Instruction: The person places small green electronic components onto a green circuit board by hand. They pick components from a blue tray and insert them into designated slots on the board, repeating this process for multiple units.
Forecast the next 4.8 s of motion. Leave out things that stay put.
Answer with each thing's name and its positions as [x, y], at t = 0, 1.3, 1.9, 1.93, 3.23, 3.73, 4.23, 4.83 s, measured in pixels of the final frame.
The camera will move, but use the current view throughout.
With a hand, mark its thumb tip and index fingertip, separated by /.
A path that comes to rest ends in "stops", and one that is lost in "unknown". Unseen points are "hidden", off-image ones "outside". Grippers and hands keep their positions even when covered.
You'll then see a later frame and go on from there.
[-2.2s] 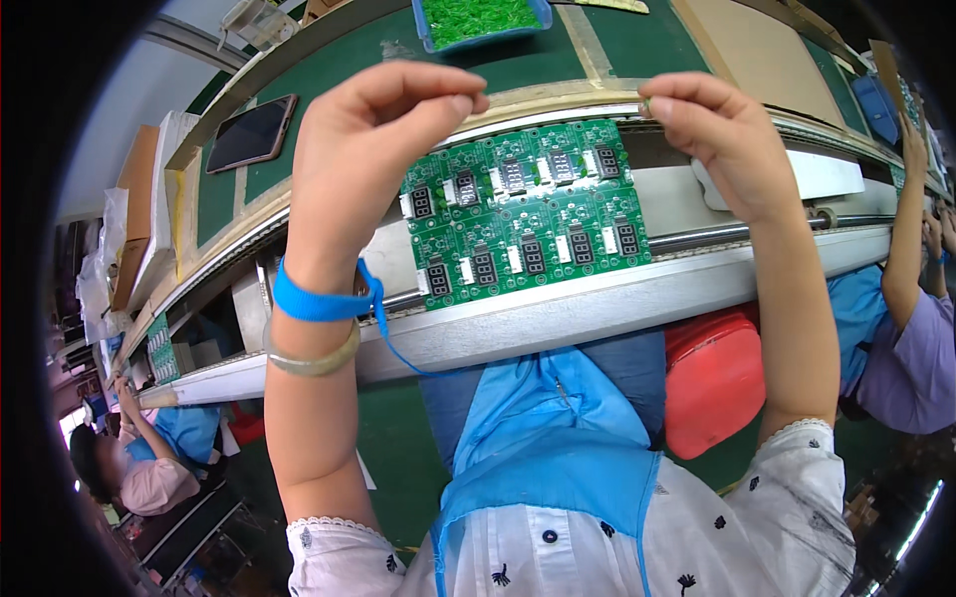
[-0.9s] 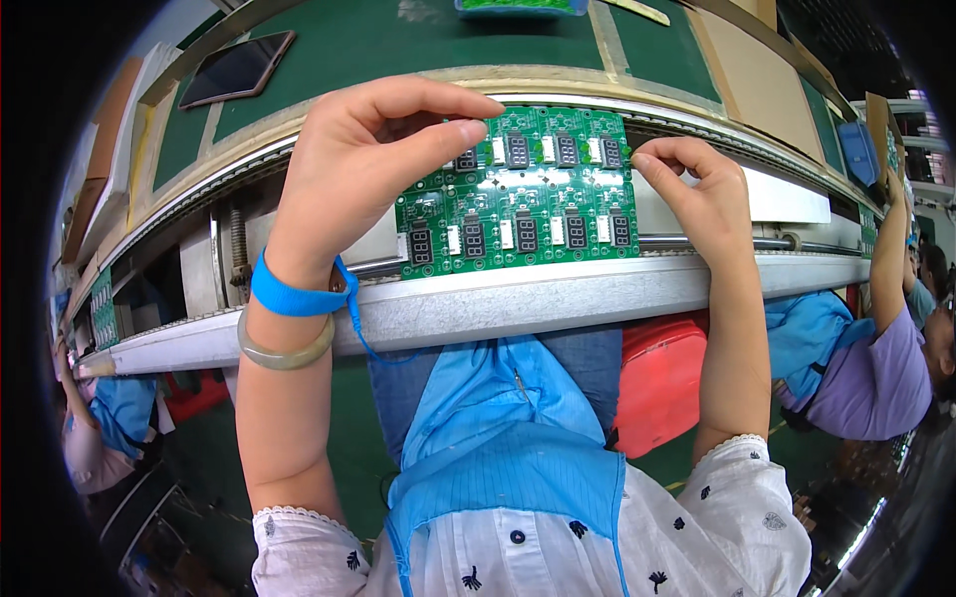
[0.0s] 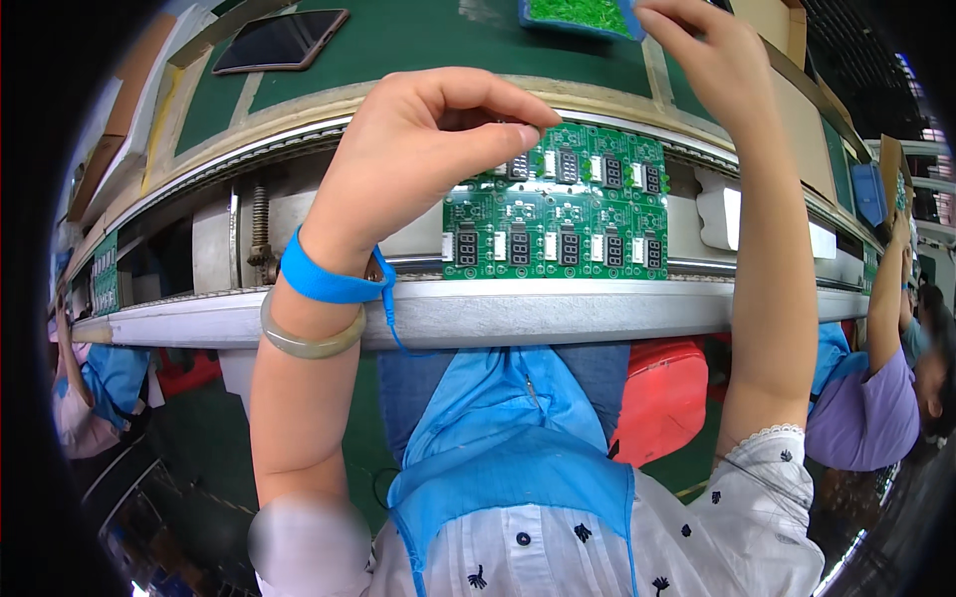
small green LED component: [544, 131] [527, 114] [532, 126] [533, 127] [475, 130] [487, 162] [482, 166] [478, 167]
small green LED component: hidden [604, 109] [588, 141] [589, 141] [504, 178] [548, 172] stops
left hand: [525, 140]/[543, 117] [513, 123]/[522, 105] [517, 133]/[523, 115] [517, 133]/[522, 116] [459, 131]/[458, 118] [471, 154]/[469, 138] [470, 157]/[467, 146] [467, 152]/[463, 149]
right hand: [646, 27]/[652, 22] [619, 109]/[590, 92] [600, 145]/[583, 123] [599, 147]/[583, 125] [521, 183]/[522, 171] [569, 179]/[569, 171] [562, 182]/[562, 173] [564, 181]/[561, 171]

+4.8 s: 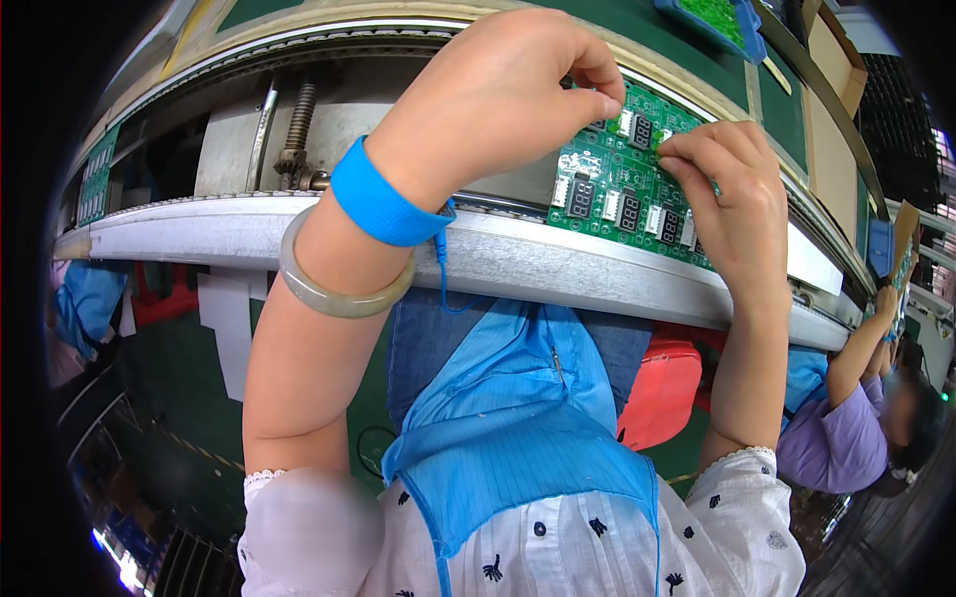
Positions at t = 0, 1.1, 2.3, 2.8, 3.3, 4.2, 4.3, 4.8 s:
small green LED component: [615, 119] [607, 135] stops
left hand: [614, 101]/[601, 97] [591, 130]/[592, 114] [590, 130]/[592, 120] [585, 131]/[589, 125] [586, 129]/[593, 120] stops
right hand: [672, 161]/[671, 151] [722, 136]/[727, 129] [727, 137]/[730, 128] [726, 137]/[727, 128] [732, 141]/[736, 138] stops

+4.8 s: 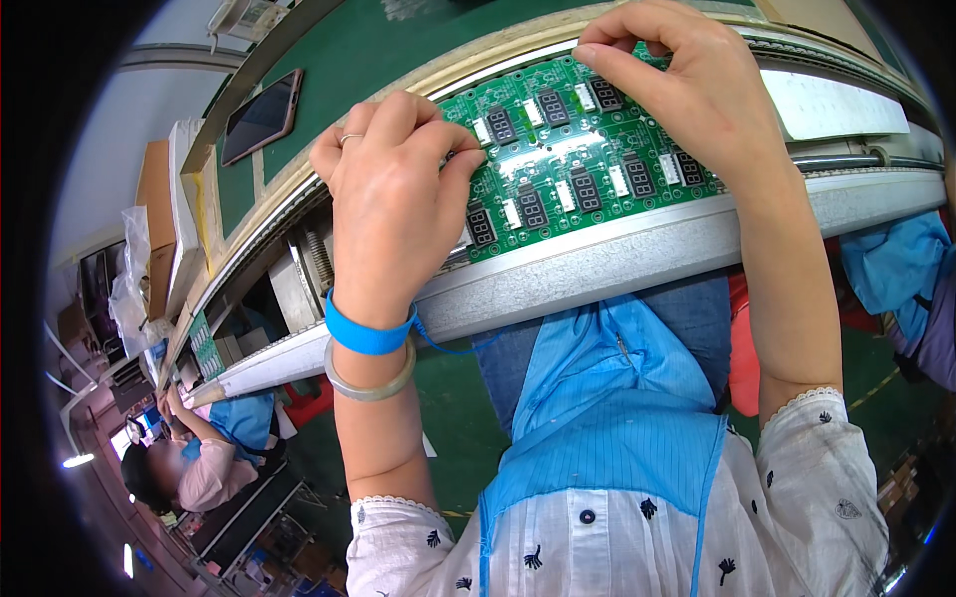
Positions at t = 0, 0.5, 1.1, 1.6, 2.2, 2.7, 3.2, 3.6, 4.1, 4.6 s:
small green LED component: hidden hidden hidden hidden hidden [678, 53] [671, 77] [648, 88] [537, 150] [517, 172]
small green LED component: hidden hidden hidden hidden hidden [598, 43] [588, 70] [581, 71] [525, 25] [509, 12]
left hand: [464, 157]/[461, 147] [466, 158]/[463, 150] [437, 106]/[429, 101] outside outside [582, 48]/[589, 35] [571, 83]/[583, 62] [569, 83]/[573, 62] [507, 40]/[513, 24] [493, 23]/[502, 6]
right hand: [588, 54]/[600, 43] [591, 49]/[600, 40] [593, 2]/outside outside outside [689, 57]/[657, 44] [682, 86]/[664, 65] [674, 97]/[657, 75] [592, 148]/[571, 143] [564, 162]/[548, 158]

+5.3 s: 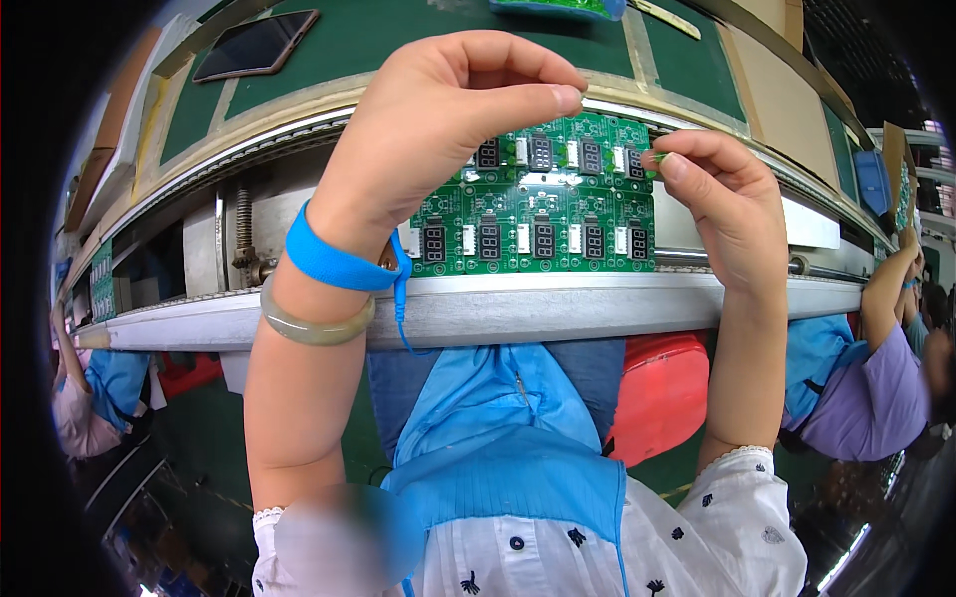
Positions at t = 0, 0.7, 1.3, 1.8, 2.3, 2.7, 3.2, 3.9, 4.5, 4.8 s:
small green LED component: [659, 160] [613, 172] [608, 174] [611, 167] [611, 167] [611, 167] [611, 167] hidden hidden hidden
small green LED component: [583, 97] [588, 107] [592, 111] [588, 147] [568, 167] [562, 171] [562, 172] [565, 173] hidden hidden
left hand: [565, 105]/[569, 83] [567, 104]/[572, 97] [574, 109]/[575, 102] [562, 152]/[567, 134] [547, 167]/[556, 150] [539, 167]/[551, 156] [539, 168]/[549, 155] [544, 173]/[553, 162] [553, 170]/[559, 172] [556, 167]/[558, 173]
right hand: [666, 164]/[652, 138] [633, 176]/[630, 166] [628, 183]/[627, 174] [671, 154]/[676, 145] [668, 156]/[672, 146] [666, 162]/[670, 151] unknown

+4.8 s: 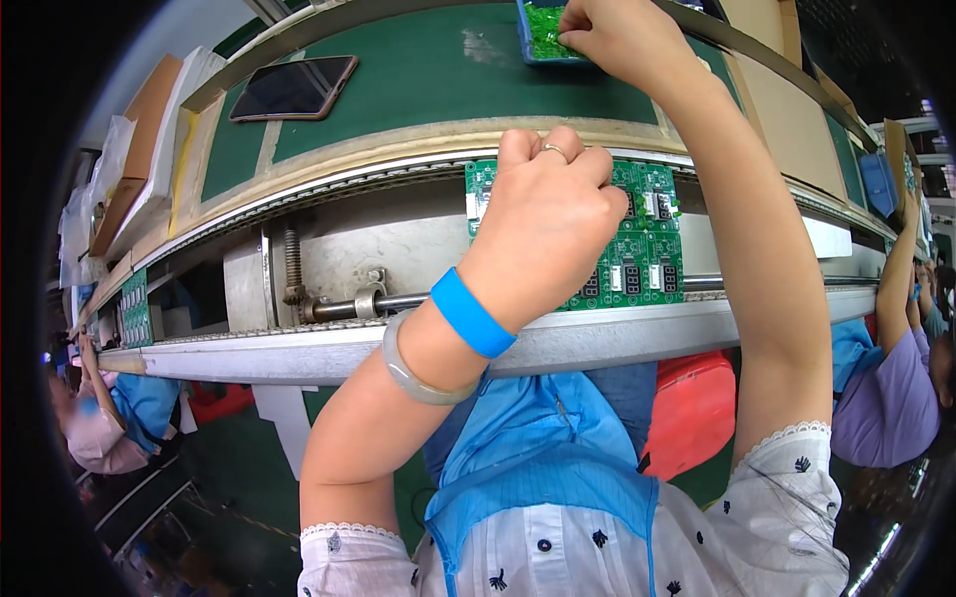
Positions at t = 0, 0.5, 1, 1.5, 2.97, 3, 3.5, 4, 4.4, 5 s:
small green LED component: [560, 39] [570, 13] [618, 104] [653, 171] [677, 217] stops
left hand: [594, 213]/[596, 218] [602, 223]/[599, 219] [598, 121]/[600, 110] [640, 171]/[640, 165] [615, 136]/[624, 135] [614, 137]/[624, 135] [617, 139]/[624, 136] [619, 139]/[625, 136] [580, 49]/[564, 44] [544, 17]/[541, 22]
right hand: [572, 39]/[574, 33] [579, 18]/[580, 10] [630, 110]/[619, 94] [655, 182]/[655, 158] [688, 228]/[687, 214] [688, 228]/[687, 214] [685, 227]/[684, 215] [681, 228]/[684, 217] [690, 96]/[691, 84] [590, 19]/[583, 18]

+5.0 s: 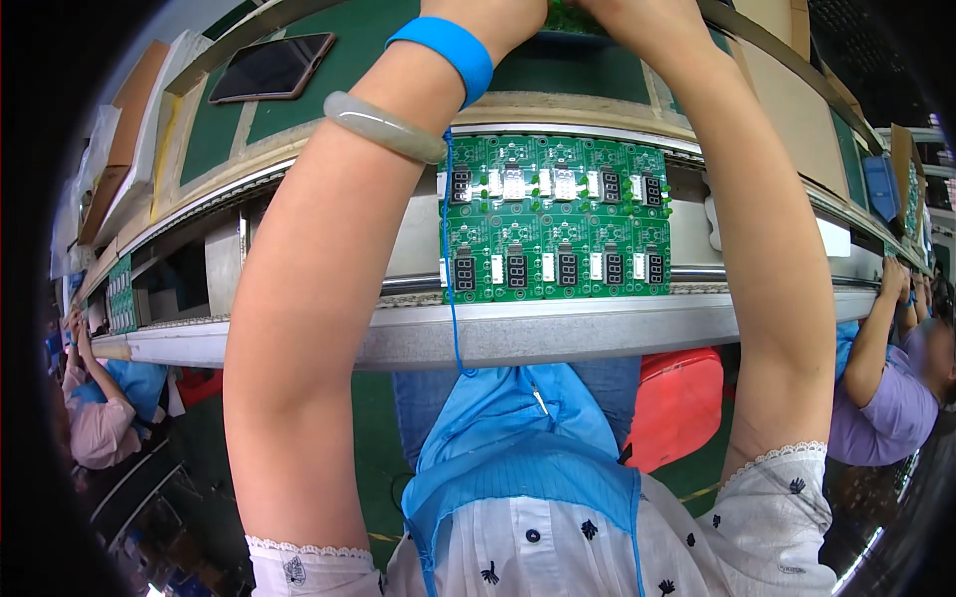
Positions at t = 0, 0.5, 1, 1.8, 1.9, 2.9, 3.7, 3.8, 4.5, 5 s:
small green LED component: hidden hidden [560, 180] [505, 244] [499, 243] hidden hidden hidden hidden hidden
small green LED component: hidden hidden [476, 117] [476, 137] [470, 142] [475, 148] [521, 195] [522, 200] [524, 176] [510, 252]
left hand: outside outside [457, 131]/[473, 104] [453, 144]/[468, 128] [450, 144]/[469, 129] [457, 143]/[468, 142] [488, 201]/[504, 116] [501, 209]/[518, 132] [507, 190]/[517, 179] [457, 109]/[465, 148]
right hand: outside outside [565, 186]/[545, 159] [516, 250]/[518, 234] [512, 251]/[515, 236] [531, 212]/[529, 196] [517, 201]/[494, 171] [522, 210]/[500, 181] [522, 188]/[530, 164] [528, 256]/[522, 243]

